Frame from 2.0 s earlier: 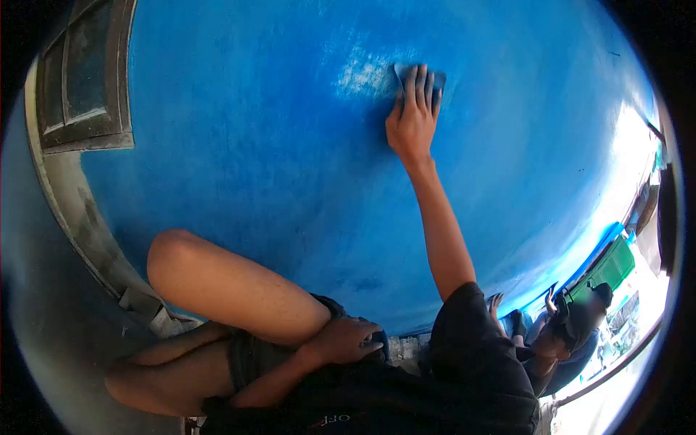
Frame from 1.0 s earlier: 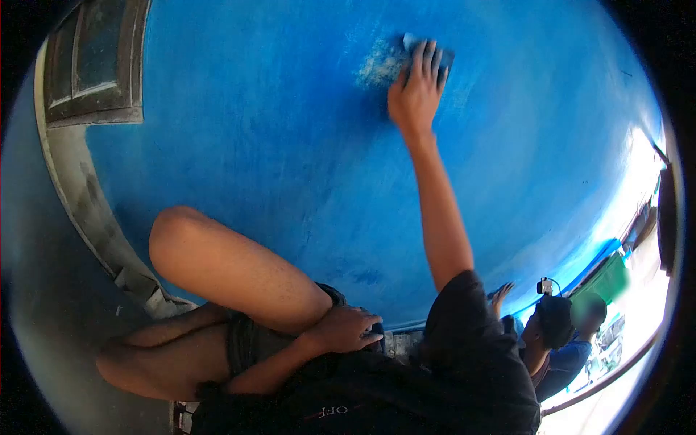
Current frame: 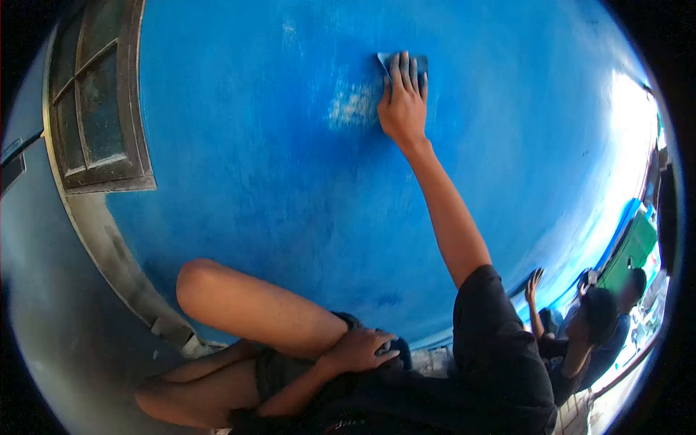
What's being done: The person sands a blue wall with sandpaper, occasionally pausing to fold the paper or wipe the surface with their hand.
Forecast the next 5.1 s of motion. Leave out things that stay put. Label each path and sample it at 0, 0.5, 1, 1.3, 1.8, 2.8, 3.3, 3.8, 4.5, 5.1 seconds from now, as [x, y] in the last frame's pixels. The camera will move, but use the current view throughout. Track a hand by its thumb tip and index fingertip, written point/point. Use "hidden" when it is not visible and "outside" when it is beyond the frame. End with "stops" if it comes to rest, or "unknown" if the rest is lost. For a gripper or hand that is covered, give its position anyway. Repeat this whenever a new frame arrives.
dark gray sandpaper sheet: [403, 69] [411, 60] [414, 96] [429, 85] [425, 149] [422, 92] [418, 62] [376, 93] [345, 65] [346, 87]
right hand: [389, 83]/[398, 56] [398, 74]/[403, 46] [403, 113]/[407, 85] [416, 98]/[426, 74] [416, 166]/[421, 141] unknown

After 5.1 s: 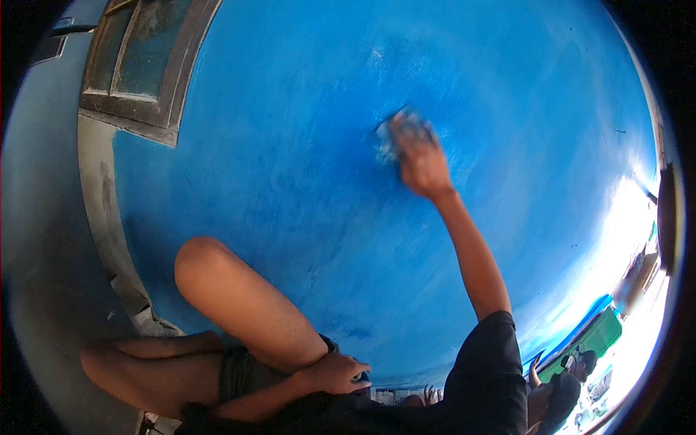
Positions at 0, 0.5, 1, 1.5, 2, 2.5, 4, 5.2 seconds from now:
dark gray sandpaper sheet: [406, 128] [427, 256] [464, 156] [461, 146] [463, 213] [446, 157] [466, 124] [378, 43]
right hand: [404, 153]/[392, 125] [412, 263]/[429, 248] [446, 165]/[454, 148] [449, 163]/[459, 137] [448, 219]/[465, 203] [433, 171]/[448, 149] [447, 134]/[461, 113] [353, 68]/[354, 39]

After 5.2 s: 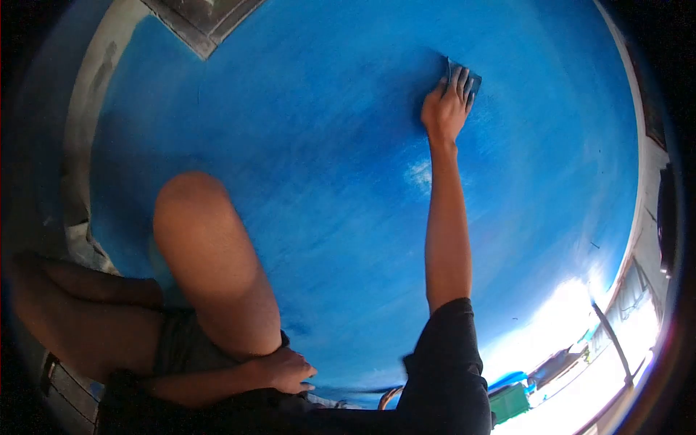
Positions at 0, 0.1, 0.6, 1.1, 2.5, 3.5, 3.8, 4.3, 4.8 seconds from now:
dark gray sandpaper sheet: [463, 78] [439, 73] [461, 92] [454, 85] [455, 196] [333, 303] [331, 330] stops
left hand: [310, 391]/[306, 376] [311, 389]/[305, 375] [311, 389]/[307, 376] [310, 389]/[305, 375] [313, 389]/[312, 376] [317, 387]/[314, 372] [330, 359]/[326, 334] [329, 337]/[321, 327] [329, 344]/[321, 321]
right hand: [428, 84]/[445, 62] [424, 86]/[441, 63] [445, 110]/[456, 83] [440, 100]/[448, 75] [434, 214]/[443, 187] [326, 313]/[338, 303] [346, 342]/[336, 334] [342, 345]/[326, 338] [348, 345]/[335, 336]

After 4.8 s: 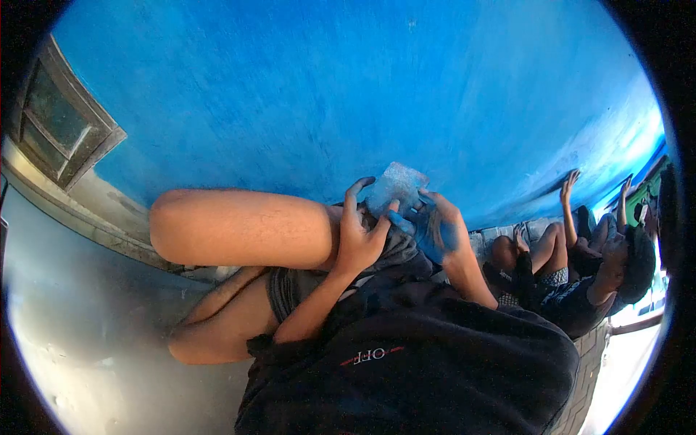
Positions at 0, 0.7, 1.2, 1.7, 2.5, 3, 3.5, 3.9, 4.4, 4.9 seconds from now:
dark gray sandpaper sheet: [397, 189] [374, 191] [427, 126] outside outside outside outside outside outside outside
left hand: [394, 207]/[376, 183] [382, 206]/[355, 172] [392, 212]/[365, 175] [418, 240]/[410, 197] [419, 255]/[420, 228] [418, 259]/[421, 232] [418, 257]/[423, 235] [417, 259]/[421, 237] stops
right hand: [424, 191]/[407, 186] [397, 188]/[397, 156] [446, 125]/[427, 107] outside outside outside outside outside [306, 18]/outside outside

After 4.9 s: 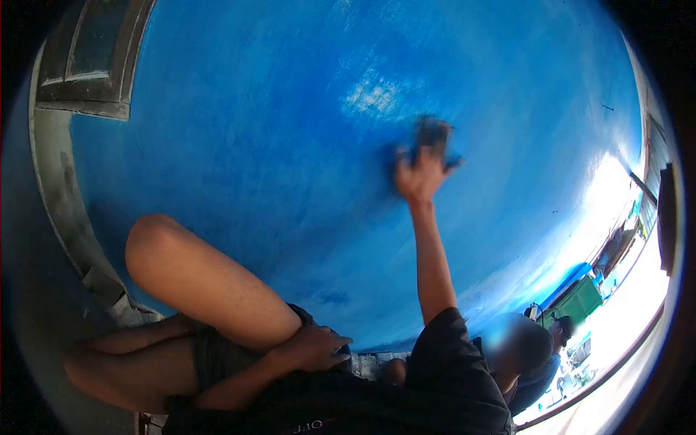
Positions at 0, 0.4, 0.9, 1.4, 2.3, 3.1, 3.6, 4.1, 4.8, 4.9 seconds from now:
dark gray sandpaper sheet: [433, 136] [432, 150] [427, 132] [445, 119] [382, 81] [411, 118] [420, 131] [450, 108] [491, 128] [487, 122]
right hand: [401, 148]/[423, 121] [392, 159]/[417, 133] [375, 142]/[408, 113] [392, 127]/[428, 98] [342, 120]/[348, 82] [380, 155]/[385, 132] [399, 156]/[414, 134] [407, 118]/[433, 98] [470, 116]/[493, 108] [463, 110]/[491, 104]

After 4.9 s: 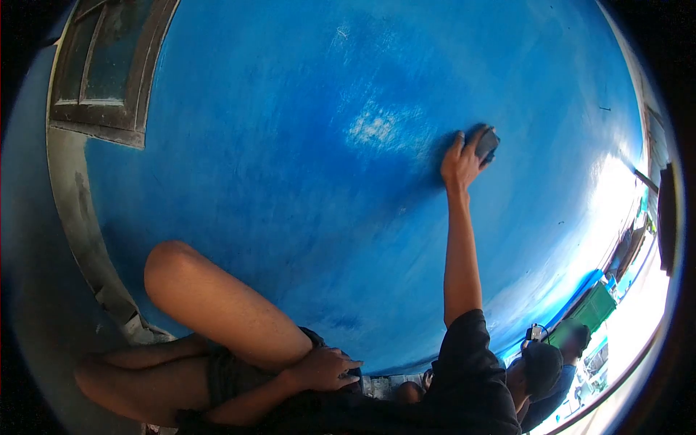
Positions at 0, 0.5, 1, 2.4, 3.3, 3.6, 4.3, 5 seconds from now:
dark gray sandpaper sheet: [484, 142] [383, 115] [373, 122] [469, 148] [478, 147] [476, 146] [421, 145] [341, 324]
left hand: [357, 381]/[361, 365] [357, 381]/[362, 363] [358, 382]/[363, 363] [357, 382]/[361, 362] [355, 379]/[360, 361] [352, 383]/[357, 365] [359, 380]/[359, 363] [330, 318]/[332, 309]
right hand: [461, 133]/[487, 124] [355, 136]/[365, 103] [354, 150]/[362, 114] [438, 150]/[466, 134] [460, 146]/[486, 135] [457, 147]/[481, 132] [403, 169]/[415, 147] [353, 333]/[347, 314]

